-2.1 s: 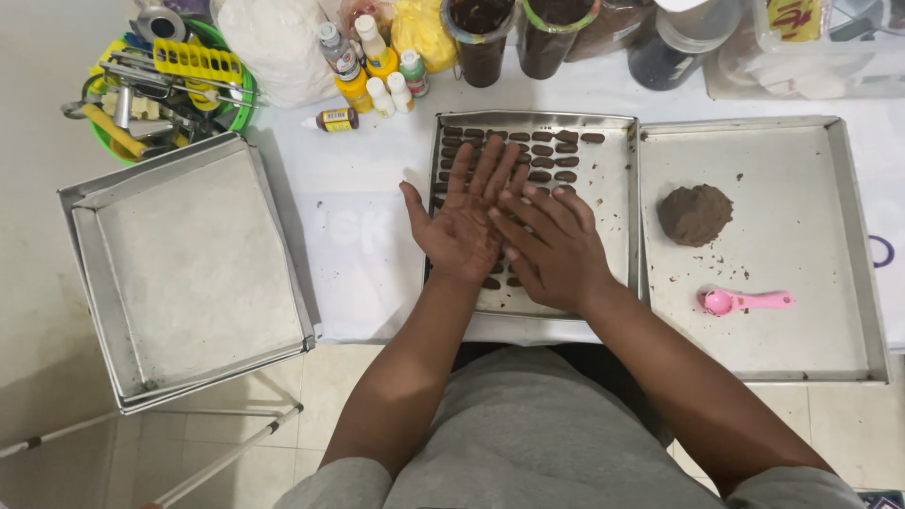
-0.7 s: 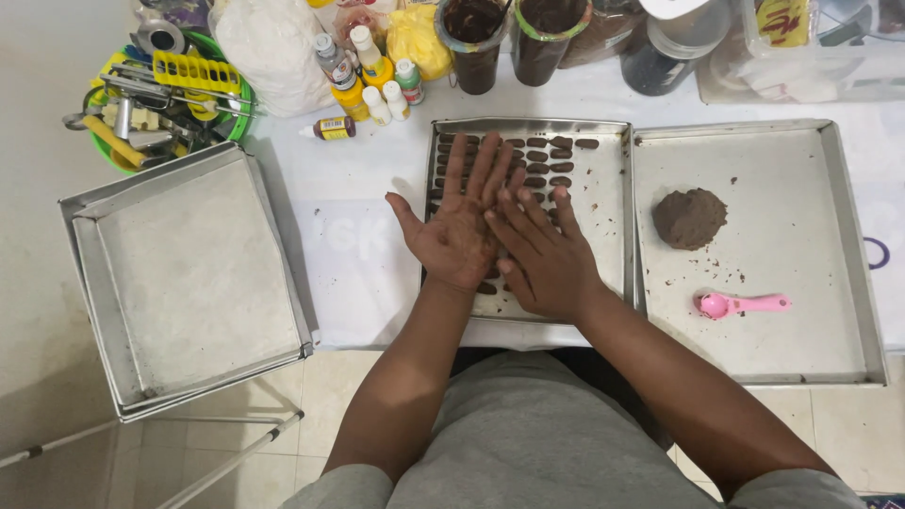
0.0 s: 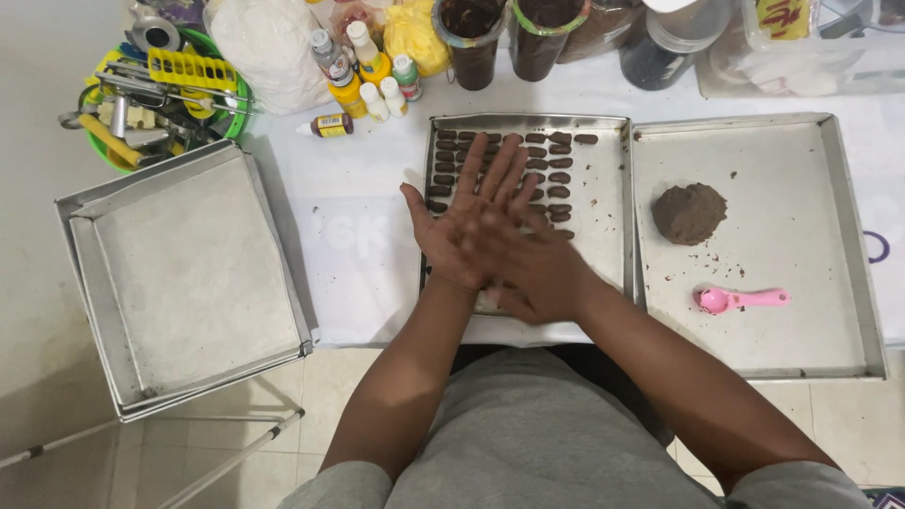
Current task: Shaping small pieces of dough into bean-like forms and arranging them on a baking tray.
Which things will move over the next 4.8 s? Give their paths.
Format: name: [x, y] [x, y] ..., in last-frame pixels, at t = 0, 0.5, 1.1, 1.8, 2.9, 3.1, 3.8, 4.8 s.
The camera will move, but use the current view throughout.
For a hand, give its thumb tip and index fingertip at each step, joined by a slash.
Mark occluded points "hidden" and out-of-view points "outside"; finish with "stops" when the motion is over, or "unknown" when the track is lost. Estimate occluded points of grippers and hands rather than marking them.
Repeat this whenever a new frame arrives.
left hand: [402, 185]/[484, 134] [390, 192]/[457, 136] [411, 190]/[482, 144] [386, 193]/[449, 136] [384, 195]/[455, 136] [409, 178]/[485, 137] [401, 181]/[476, 137] [391, 191]/[465, 137]
right hand: [480, 298]/[458, 243] [487, 294]/[464, 266] [474, 317]/[446, 280] [482, 291]/[461, 246] [488, 285]/[467, 247] [476, 311]/[448, 274] [476, 314]/[451, 272] [484, 281]/[465, 234]

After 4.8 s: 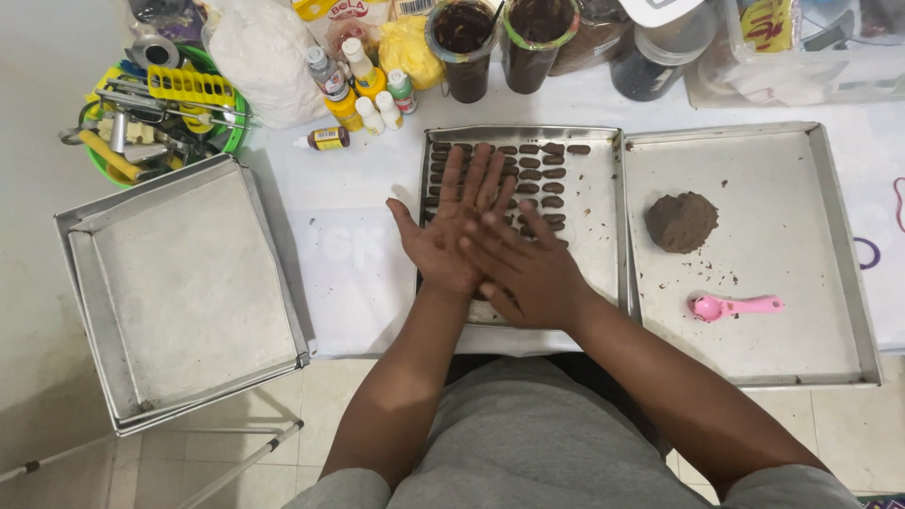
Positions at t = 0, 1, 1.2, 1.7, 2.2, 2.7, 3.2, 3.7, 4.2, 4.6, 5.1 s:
small bean-shaped chocolate dough piece: hidden hidden hidden hidden hidden hidden [464, 247] [459, 258] [472, 259] [562, 173] [571, 160]
left hand: [386, 200]/[459, 147] [398, 195]/[473, 146] [395, 196]/[472, 146] [392, 198]/[461, 147] [389, 197]/[463, 144] [389, 199]/[459, 145] [390, 198]/[463, 144] [385, 205]/[457, 148] [394, 213]/[466, 157] [395, 215]/[452, 159] [399, 218]/[443, 161]
right hand: [479, 289]/[459, 242] [472, 298]/[448, 257] [477, 286]/[464, 246] [477, 292]/[452, 259] [486, 268]/[468, 222] [477, 299]/[451, 263] [483, 275]/[463, 232] [485, 265]/[469, 234] [478, 265]/[477, 247] [565, 182]/[568, 169] [574, 168]/[577, 153]

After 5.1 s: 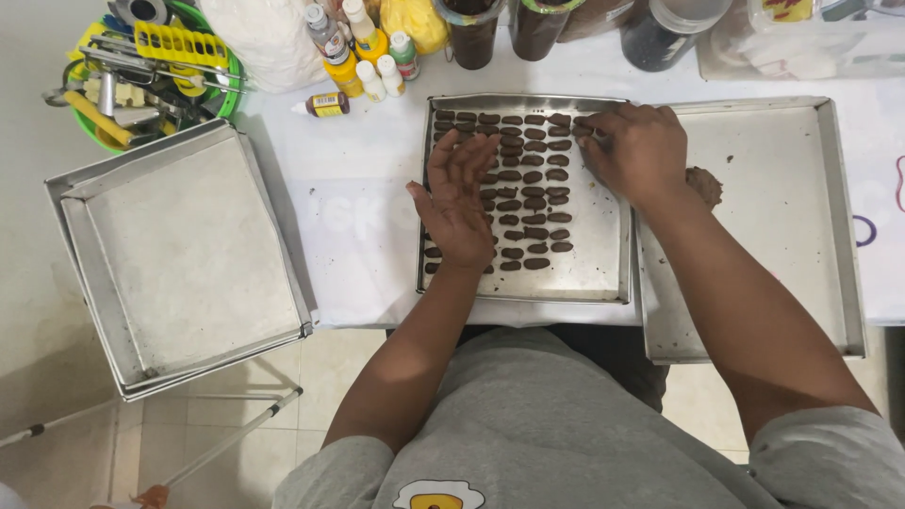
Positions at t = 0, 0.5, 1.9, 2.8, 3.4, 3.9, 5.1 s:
small bean-shaped chocolate dough piece: hidden hidden hidden hidden [725, 194] [725, 205] [583, 210]
left hand: [407, 189]/[452, 130] [402, 190]/[447, 131] [401, 185]/[445, 146] [455, 199]/[488, 166] [462, 201]/[493, 169] [466, 203]/[497, 169] [483, 167]/[551, 158]
right hand: [584, 139]/[587, 124] [586, 141]/[591, 126] [717, 199]/[730, 153] [714, 200]/[719, 197] [730, 198]/[731, 189] [728, 216]/[732, 189] [584, 223]/[581, 198]

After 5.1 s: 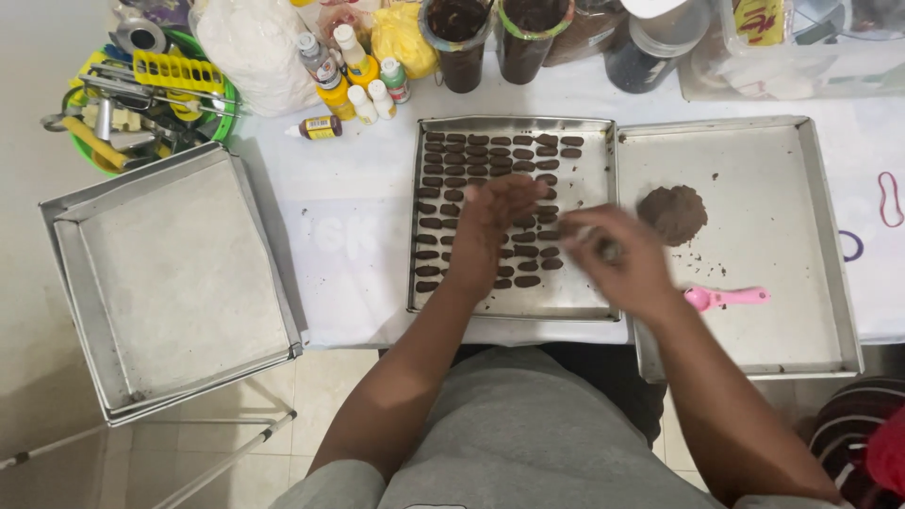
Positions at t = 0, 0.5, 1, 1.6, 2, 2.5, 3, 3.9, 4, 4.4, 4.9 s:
left hand: [464, 188]/[531, 179] [408, 190]/[481, 155] [395, 193]/[469, 148] [399, 192]/[473, 148] [397, 189]/[470, 146] [376, 199]/[440, 142] [377, 200]/[441, 142] [404, 184]/[484, 142] [379, 197]/[445, 139] [401, 188]/[480, 143] [396, 187]/[474, 142]
right hand: [566, 241]/[562, 217] [468, 276]/[454, 219] [481, 266]/[469, 214] [468, 295]/[446, 246] [468, 294]/[447, 243] [485, 263]/[471, 220] [489, 247]/[478, 206] [472, 275]/[461, 217] [476, 267]/[465, 216] [468, 285]/[454, 232] [470, 297]/[454, 246]

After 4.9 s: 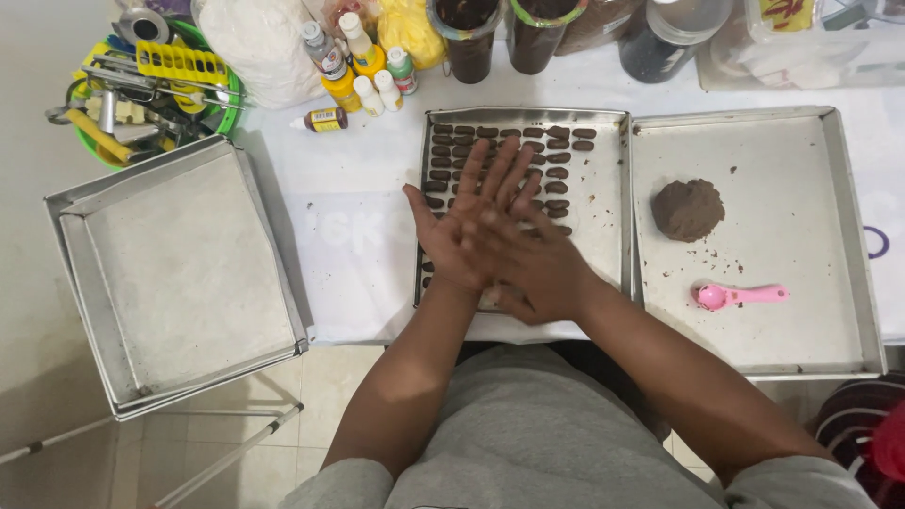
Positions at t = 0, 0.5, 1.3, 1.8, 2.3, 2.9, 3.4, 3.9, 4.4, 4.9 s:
small bean-shaped chocolate dough piece: hidden hidden hidden [475, 234] [478, 232] [491, 234] [490, 247] [479, 242] [487, 242] [550, 185]
left hand: [404, 185]/[485, 138] [407, 186]/[496, 139] [404, 184]/[487, 135] [405, 183]/[485, 135] [404, 184]/[485, 135] [416, 188]/[511, 148] [413, 186]/[501, 147] [423, 174]/[514, 146] [401, 187]/[489, 139] [404, 194]/[480, 144]
right hand: [480, 298]/[463, 246] [483, 277]/[466, 226] [484, 287]/[462, 242] [493, 266]/[472, 218] [495, 262]/[476, 215] [497, 251]/[490, 213] [490, 257]/[488, 240] [482, 255]/[474, 226] [480, 256]/[486, 225] [545, 193]/[551, 172]

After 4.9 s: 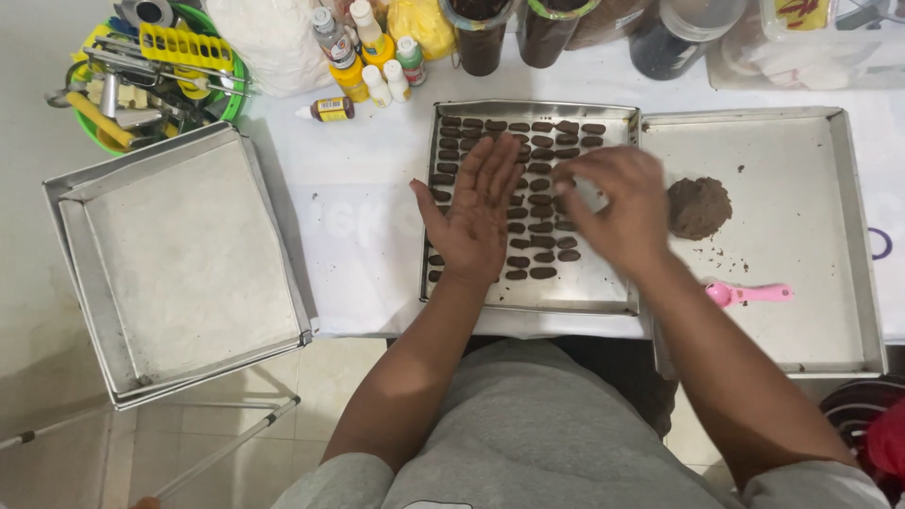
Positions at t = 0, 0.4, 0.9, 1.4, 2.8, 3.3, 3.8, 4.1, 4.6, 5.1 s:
small bean-shaped chocolate dough piece: [561, 178] [593, 155] stops
right hand: [553, 188]/[560, 166] [597, 167]/[598, 147] [593, 167]/[589, 154] [599, 169]/[593, 149] [718, 214]/[714, 203] [723, 218]/[720, 209] [726, 215]/[724, 204] [704, 214]/[716, 199] [477, 239]/[469, 218] [462, 293]/[440, 243]

